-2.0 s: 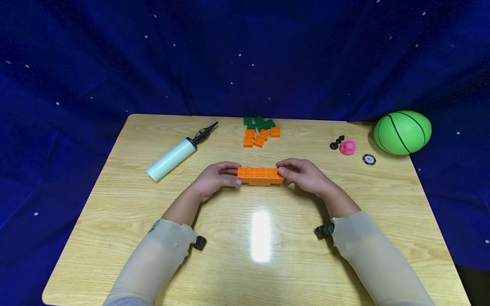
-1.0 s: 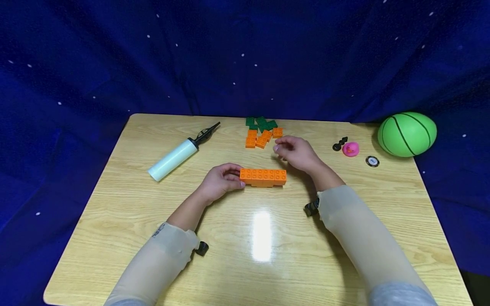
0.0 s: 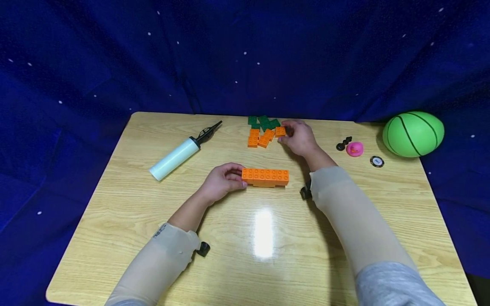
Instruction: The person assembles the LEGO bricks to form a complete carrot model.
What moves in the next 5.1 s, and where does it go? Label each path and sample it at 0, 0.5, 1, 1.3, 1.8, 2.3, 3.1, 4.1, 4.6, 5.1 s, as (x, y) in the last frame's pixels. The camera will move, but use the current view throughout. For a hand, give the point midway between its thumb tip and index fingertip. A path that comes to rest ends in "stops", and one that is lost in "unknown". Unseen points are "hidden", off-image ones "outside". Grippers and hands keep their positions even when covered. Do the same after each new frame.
small orange square brick: (280, 131) (281, 135) (282, 140) (282, 144) (284, 150) (283, 158) (280, 171) stops
right hand: (282, 132) (283, 136) (283, 141) (284, 143) (284, 150) (284, 158) (282, 169) stops

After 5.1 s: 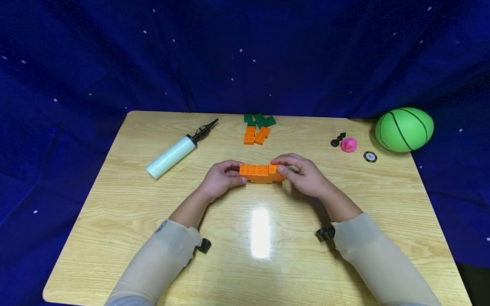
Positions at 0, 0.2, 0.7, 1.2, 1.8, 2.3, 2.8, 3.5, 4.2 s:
small orange square brick: (260, 139) (260, 139) (260, 139) (260, 139) (259, 140) (267, 148) (270, 150) (270, 149) (265, 151)
right hand: (276, 165) (279, 157) (273, 146) (268, 141) (264, 144) (270, 151) (273, 151) (270, 147) (266, 149)

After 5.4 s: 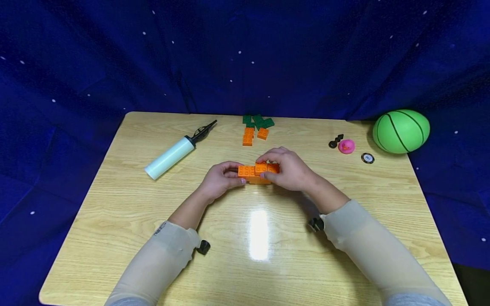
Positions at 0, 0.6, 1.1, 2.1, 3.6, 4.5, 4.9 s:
small orange square brick: (247, 140) (247, 140) (247, 140) (247, 140) (247, 140) (254, 146) (258, 150)
right hand: (262, 168) (262, 168) (262, 169) (262, 168) (254, 144) (255, 147) (259, 150)

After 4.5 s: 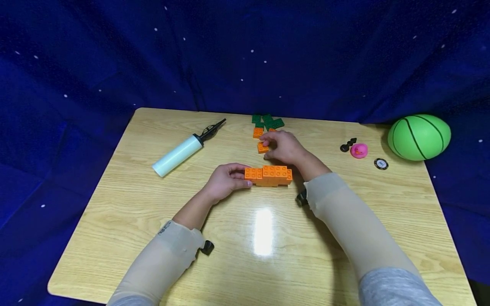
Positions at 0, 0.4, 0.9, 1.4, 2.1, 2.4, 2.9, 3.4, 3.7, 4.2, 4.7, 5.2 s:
small orange square brick: (263, 147) (267, 151) (270, 151) (270, 151) (259, 157) (257, 162) (256, 170) (257, 170) (257, 170) (257, 171) (257, 170) (258, 167)
right hand: (264, 148) (267, 151) (271, 151) (271, 151) (260, 156) (258, 162) (257, 169) (258, 170) (259, 170) (258, 172) (258, 170) (275, 145)

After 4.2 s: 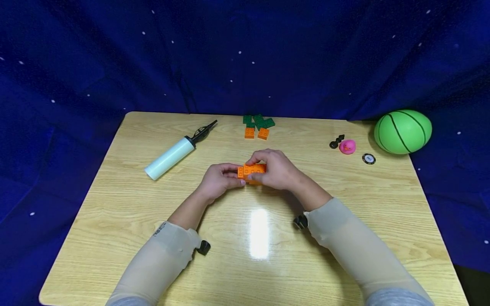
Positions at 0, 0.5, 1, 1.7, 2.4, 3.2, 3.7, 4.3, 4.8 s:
small orange square brick: (263, 133) (263, 133) (263, 133) (263, 133) (264, 134) (269, 141) (274, 147) (276, 151) (273, 160)
right hand: (251, 171) (250, 169) (266, 144) (269, 136) (266, 134) (270, 140) (276, 144) (277, 149) (275, 157)

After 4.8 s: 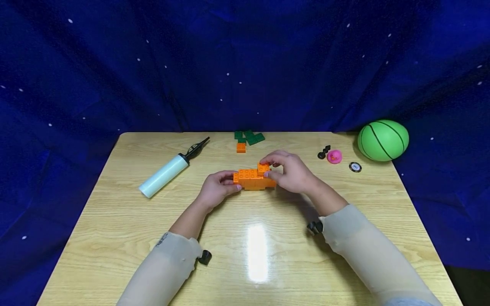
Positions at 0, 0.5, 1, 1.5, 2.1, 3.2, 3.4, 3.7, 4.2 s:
right hand: (265, 168) (264, 172) (264, 173) (263, 173) (262, 174) (261, 159) (257, 155) (253, 154) (247, 152)

